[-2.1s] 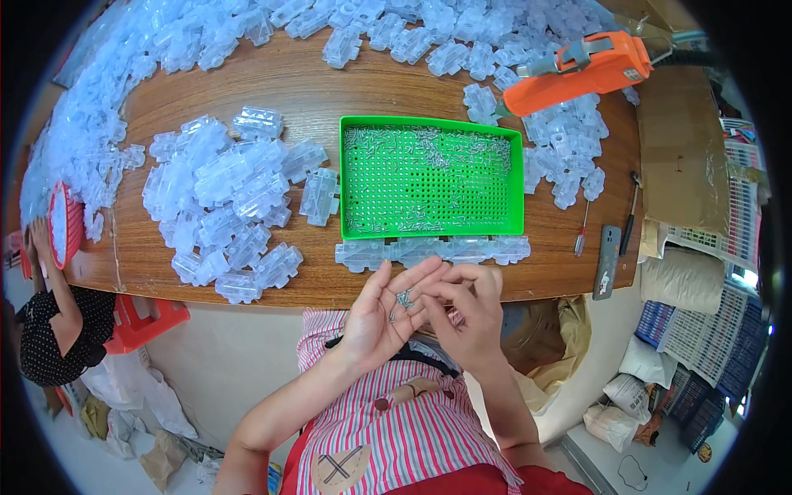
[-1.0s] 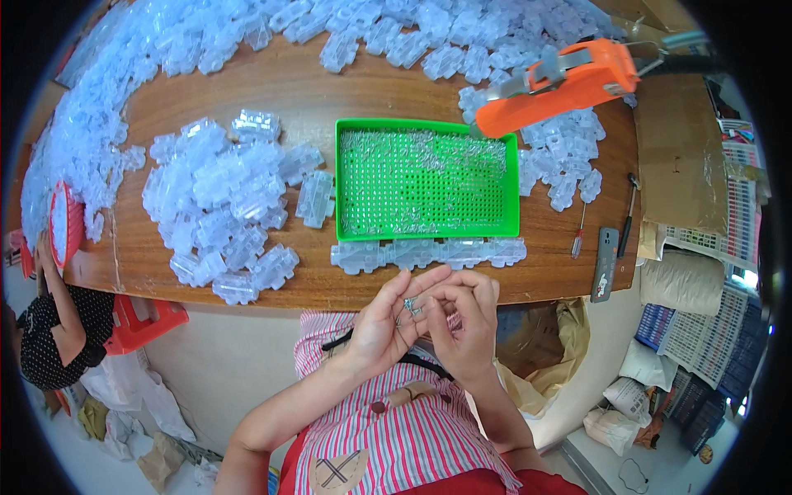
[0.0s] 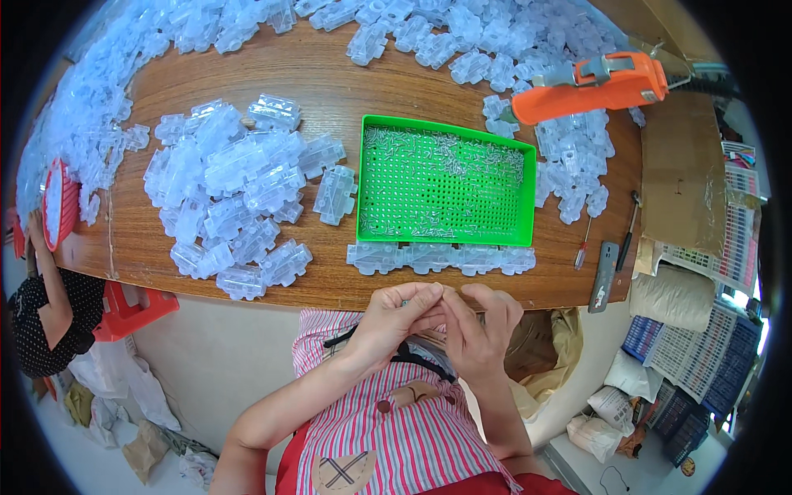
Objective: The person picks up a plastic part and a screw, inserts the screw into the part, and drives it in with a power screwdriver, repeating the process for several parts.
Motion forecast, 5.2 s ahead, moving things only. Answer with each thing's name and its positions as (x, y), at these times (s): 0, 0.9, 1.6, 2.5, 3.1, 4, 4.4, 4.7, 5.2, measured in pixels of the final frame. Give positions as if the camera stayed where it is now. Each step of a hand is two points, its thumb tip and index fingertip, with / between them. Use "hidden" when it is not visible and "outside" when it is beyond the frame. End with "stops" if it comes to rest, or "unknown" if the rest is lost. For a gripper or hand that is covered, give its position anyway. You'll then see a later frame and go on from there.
bunch of small metal screws: (405, 303) hidden (390, 306) (368, 312) (376, 308) (359, 314) (361, 310) (360, 310) (369, 306)
left hand: (433, 290)/(445, 294) (406, 276)/(430, 295) (380, 262)/(429, 282) (362, 264)/(401, 280) (369, 257)/(409, 277) (356, 274)/(387, 277) (357, 268)/(388, 275) (359, 269)/(389, 275) (340, 260)/(401, 261)
right hand: (450, 307)/(452, 295) (442, 277)/(449, 270) (450, 290)/(457, 283) (422, 266)/(427, 260) (429, 265)/(435, 259) (422, 272)/(427, 267) (411, 269)/(413, 262) (412, 266)/(419, 259) (390, 316)/(392, 302)

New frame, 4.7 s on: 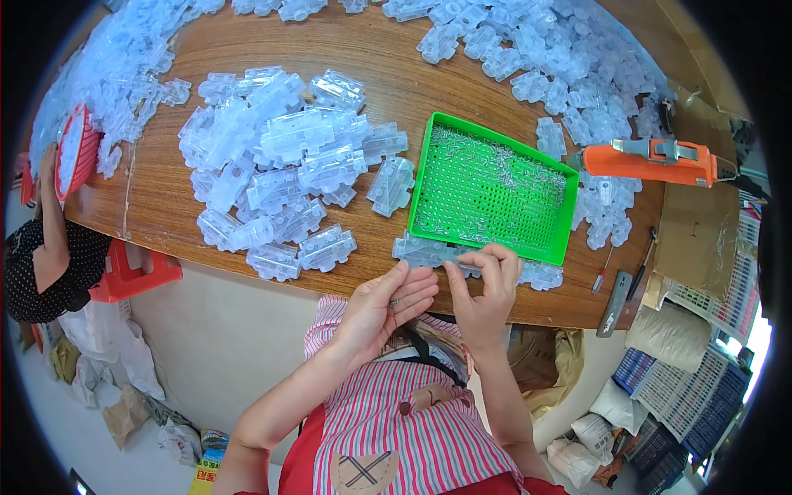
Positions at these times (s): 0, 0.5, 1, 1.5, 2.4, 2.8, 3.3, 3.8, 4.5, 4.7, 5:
left hand: (400, 262)/(425, 272) (384, 250)/(443, 260) (390, 261)/(438, 263) (423, 288)/(434, 296) (400, 257)/(425, 279) (389, 253)/(428, 279) (386, 247)/(452, 273) (393, 253)/(449, 272) (416, 286)/(428, 295) (407, 278)/(427, 289) (391, 267)/(414, 277)
right hand: (451, 266)/(461, 261) (427, 313)/(433, 300) (422, 313)/(424, 305) (440, 299)/(447, 291) (431, 270)/(434, 265) (441, 282)/(448, 276) (421, 309)/(427, 295) (433, 305)/(440, 296) (429, 298)/(434, 285) (430, 297)/(427, 289) (420, 262)/(420, 253)

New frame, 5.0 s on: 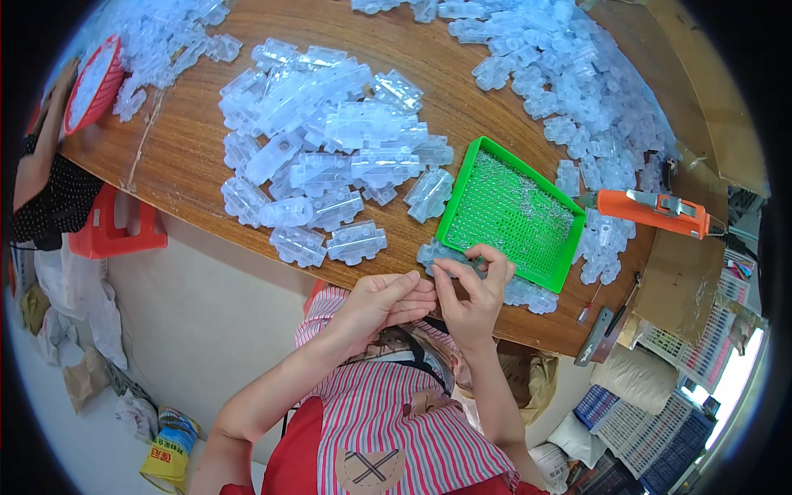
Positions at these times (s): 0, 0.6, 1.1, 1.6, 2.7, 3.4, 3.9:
orange power screwdriver: (653, 212) (653, 212) (653, 212) (653, 212) (622, 190) (609, 290) (573, 306)
clear plastic part: (436, 256) (436, 256) (436, 256) (436, 256) (436, 256) (436, 256) (435, 273)
left hand: (411, 271)/(427, 284) (407, 272)/(423, 285) (463, 181)/(489, 206) (516, 171)/(512, 157) (481, 186)/(542, 164) (428, 282)/(434, 233) (425, 294)/(434, 251)
right hand: (439, 271)/(442, 262) (433, 268)/(439, 255) (560, 318)/(547, 320) (574, 305)/(565, 301) (600, 169)/(606, 144) (579, 277)/(574, 240) (573, 326)/(525, 259)

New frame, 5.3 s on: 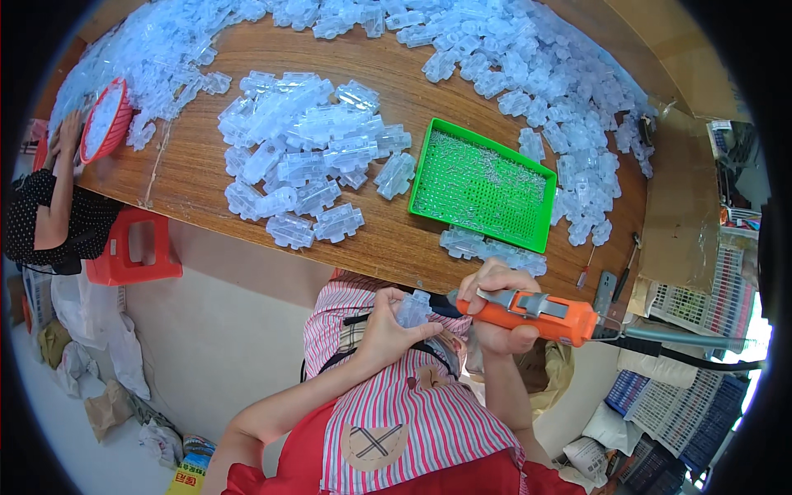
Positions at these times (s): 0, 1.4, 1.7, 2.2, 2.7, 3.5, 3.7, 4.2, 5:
orange power screwdriver: (530, 313) (494, 324) (516, 304) (511, 311) (497, 309) (525, 304) (505, 306) (495, 314) (526, 176)
clear plastic part: (413, 309) (425, 303) (426, 302) (416, 288) (414, 288) (407, 292) (408, 290) (410, 289) (429, 260)
left hand: (435, 322)/(407, 294) (413, 293)/(426, 303) (413, 289)/(427, 297) (414, 295)/(410, 289) (415, 297)/(409, 291) (412, 296)/(396, 289) (414, 295)/(398, 288) (415, 297)/(400, 290) (425, 268)/(418, 249)
right hand: (533, 345)/(482, 279) (467, 350)/(442, 288) (510, 335)/(459, 271) (513, 344)/(461, 278) (480, 339)/(444, 278) (531, 339)/(477, 271) (503, 334)/(457, 276) (465, 337)/(444, 282) (519, 199)/(544, 172)

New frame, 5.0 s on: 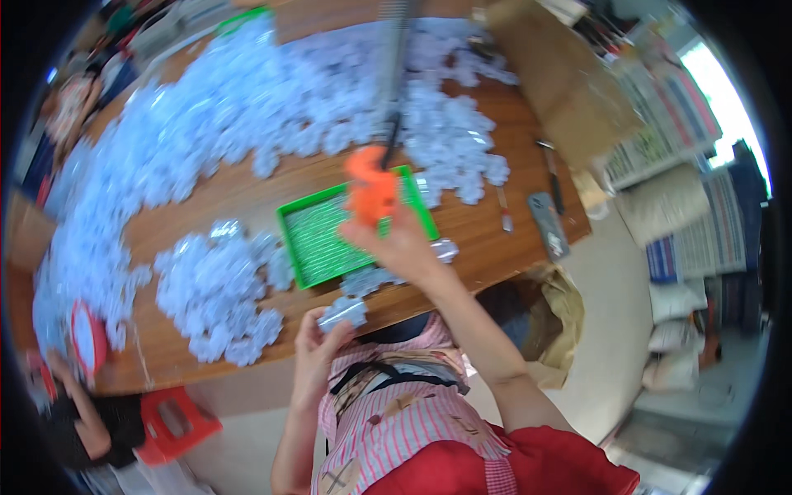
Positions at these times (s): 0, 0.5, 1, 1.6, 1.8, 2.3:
orange power screwdriver: (371, 192) (338, 110) (338, 110) (376, 185) (387, 235) hidden
clear plastic part: (343, 314) (465, 326) hidden hidden hidden hidden
clear plastic part: (360, 283) (362, 285) (361, 292) (344, 350) (347, 356) (366, 346)
left hand: (344, 322)/(333, 310) (369, 307)/(359, 273) (356, 312)/(348, 286) (365, 356)/(338, 339) (366, 360)/(356, 345) (363, 345)/(372, 345)
right hand: (343, 232)/(357, 188) (462, 326)/(469, 313) (417, 208)/(441, 166) (324, 210)/(320, 187) (342, 264)/(331, 249) unknown

